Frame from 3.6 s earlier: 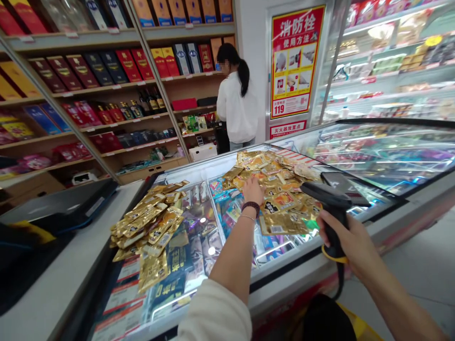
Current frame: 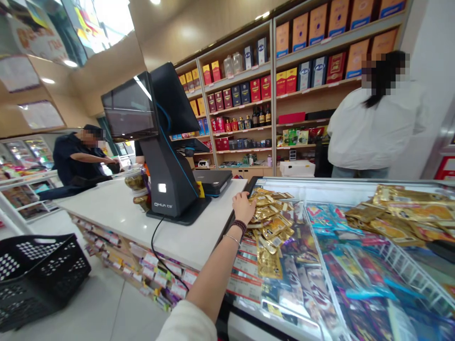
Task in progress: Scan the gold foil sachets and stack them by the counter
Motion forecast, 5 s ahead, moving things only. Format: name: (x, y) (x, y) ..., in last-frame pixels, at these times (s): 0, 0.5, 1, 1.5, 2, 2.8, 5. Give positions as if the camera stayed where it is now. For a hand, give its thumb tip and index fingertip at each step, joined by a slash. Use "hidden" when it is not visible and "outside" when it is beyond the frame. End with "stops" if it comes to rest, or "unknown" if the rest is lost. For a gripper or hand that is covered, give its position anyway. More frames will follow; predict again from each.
black and yellow barcode scanner: hidden hidden hidden hidden hidden (409, 288) (423, 294)
gold foil sachet: hidden hidden outside outside outside (326, 213) (251, 242)
left hand: (254, 200)/(249, 194) (340, 201)/(340, 192) outside outside (431, 230)/(442, 234) (315, 213)/(318, 213) (243, 235)/(242, 221)

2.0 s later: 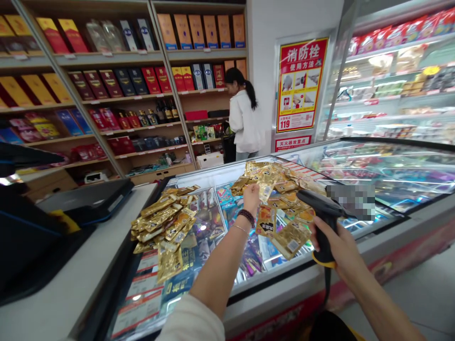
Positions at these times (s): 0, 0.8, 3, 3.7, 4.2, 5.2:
black and yellow barcode scanner: (324, 219) (238, 228) (245, 227) (348, 217) (352, 221) (310, 220)
gold foil sachet: (267, 182) (206, 197) (148, 257) stops
gold foil sachet: hidden hidden hidden hidden (268, 194) (245, 191)
left hand: (258, 185)/(262, 185) (198, 200)/(204, 199) (138, 254)/(136, 240) (280, 208)/(279, 194) (275, 203)/(274, 204) (243, 201)/(241, 199)
right hand: (311, 216)/(314, 224) (233, 240)/(241, 243) (237, 238)/(253, 253) (336, 217)/(334, 222) (337, 223)/(336, 226) (299, 222)/(304, 233)

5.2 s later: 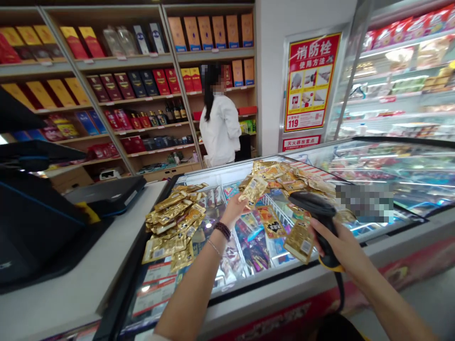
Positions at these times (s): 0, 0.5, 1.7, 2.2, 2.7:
black and yellow barcode scanner: (320, 218) (266, 215) (259, 219) hidden hidden
gold foil sachet: (254, 189) (231, 203) (212, 202) (167, 203) (169, 201)
left hand: (251, 198)/(250, 197) (225, 207)/(226, 203) (205, 210)/(208, 203) (166, 215)/(171, 203) (175, 211)/(179, 202)
right hand: (308, 219)/(314, 231) (259, 223)/(267, 234) (251, 230)/(262, 239) unknown

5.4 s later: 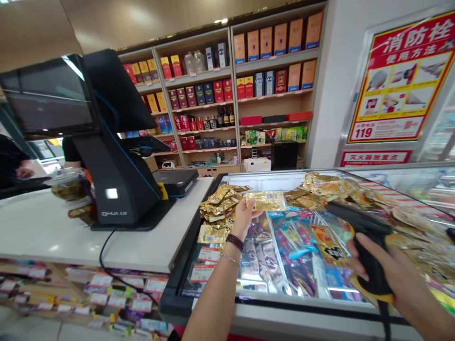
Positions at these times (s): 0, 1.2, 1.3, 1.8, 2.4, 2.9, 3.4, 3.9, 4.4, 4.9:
black and yellow barcode scanner: hidden (297, 229) (298, 230) (311, 230) (336, 229) (449, 250) (452, 256) (448, 256) (442, 256) (351, 232)
gold foil sachet: (266, 201) (261, 204) (261, 204) (234, 211) (220, 223) (216, 232) stops
gold foil sachet: hidden hidden hidden hidden hidden hidden (323, 201) (335, 206) (299, 209) (291, 204)
left hand: (257, 197)/(257, 201) (253, 202)/(252, 207) (253, 202)/(253, 205) (225, 211)/(224, 207) (222, 217)/(218, 207) (315, 211)/(312, 198) (318, 207)/(319, 202) (323, 202)/(328, 202) (284, 207)/(297, 207) (273, 203)/(287, 200)

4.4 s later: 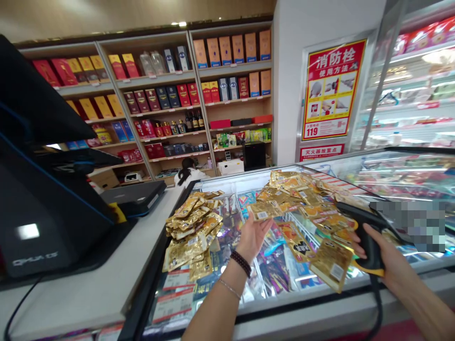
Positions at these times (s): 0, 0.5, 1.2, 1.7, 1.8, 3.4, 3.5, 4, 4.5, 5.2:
black and yellow barcode scanner: (367, 231) (304, 226) (286, 229) (290, 226) (288, 227) hidden hidden hidden (364, 229) (367, 229)
gold foil sachet: (264, 209) (258, 206) (255, 203) (255, 203) (255, 203) (193, 214) (189, 215) (193, 207) (184, 218) (184, 218)
left hand: (252, 209)/(263, 207) (241, 207)/(254, 202) (236, 206)/(251, 199) (235, 206)/(252, 200) (235, 207)/(251, 200) (179, 216)/(171, 208) (177, 224)/(166, 213) (187, 215)/(183, 206) (282, 201)/(279, 192) (283, 204)/(280, 200)
right hand: (357, 225)/(356, 232) (296, 233)/(305, 248) (279, 238)/(288, 248) (282, 235)/(293, 249) (280, 237)/(291, 251) unknown

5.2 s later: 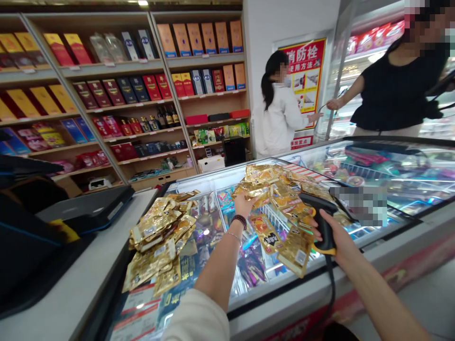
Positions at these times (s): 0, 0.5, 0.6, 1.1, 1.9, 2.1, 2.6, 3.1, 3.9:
black and yellow barcode scanner: (323, 215) (294, 222) (281, 222) (243, 228) (230, 236) (229, 236) (258, 226) (283, 216) (335, 213)
gold foil sachet: (254, 196) (238, 207) (227, 208) (203, 213) (203, 214) (203, 214) (150, 240) (157, 256) (148, 256)
left hand: (256, 198)/(253, 195) (234, 209)/(232, 208) (222, 211)/(222, 210) (195, 218)/(198, 217) (196, 220)/(197, 221) (195, 220)/(197, 220) (136, 249)/(128, 238) (138, 260)/(130, 245) (267, 202)/(261, 198)
right hand: (317, 210)/(312, 215) (285, 217)/(289, 226) (271, 219)/(275, 230) (233, 237)/(241, 247) (221, 250)/(232, 259) (220, 250)/(230, 260) unknown

